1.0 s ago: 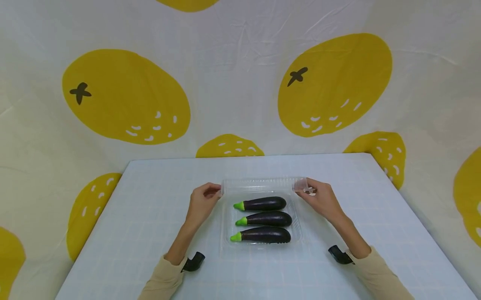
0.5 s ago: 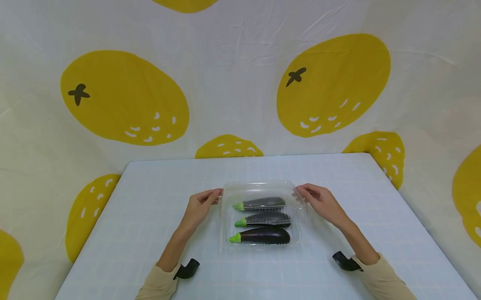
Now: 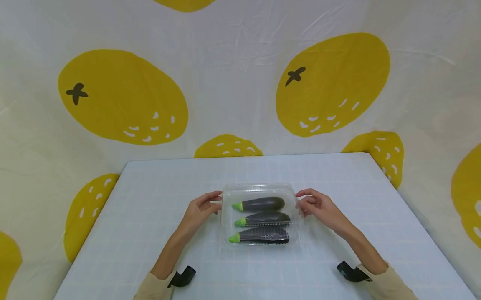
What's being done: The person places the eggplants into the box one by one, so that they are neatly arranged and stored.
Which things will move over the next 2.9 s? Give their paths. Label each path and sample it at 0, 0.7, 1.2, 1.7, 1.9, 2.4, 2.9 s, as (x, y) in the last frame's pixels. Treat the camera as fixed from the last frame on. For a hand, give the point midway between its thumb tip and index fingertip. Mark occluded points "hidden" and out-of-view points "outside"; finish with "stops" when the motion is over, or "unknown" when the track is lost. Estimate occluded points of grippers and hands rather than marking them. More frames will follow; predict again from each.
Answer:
left hand: (219, 200) (218, 216) (220, 236) (218, 229) (218, 230) stops
right hand: (298, 201) (303, 221) (304, 239) (300, 232) stops

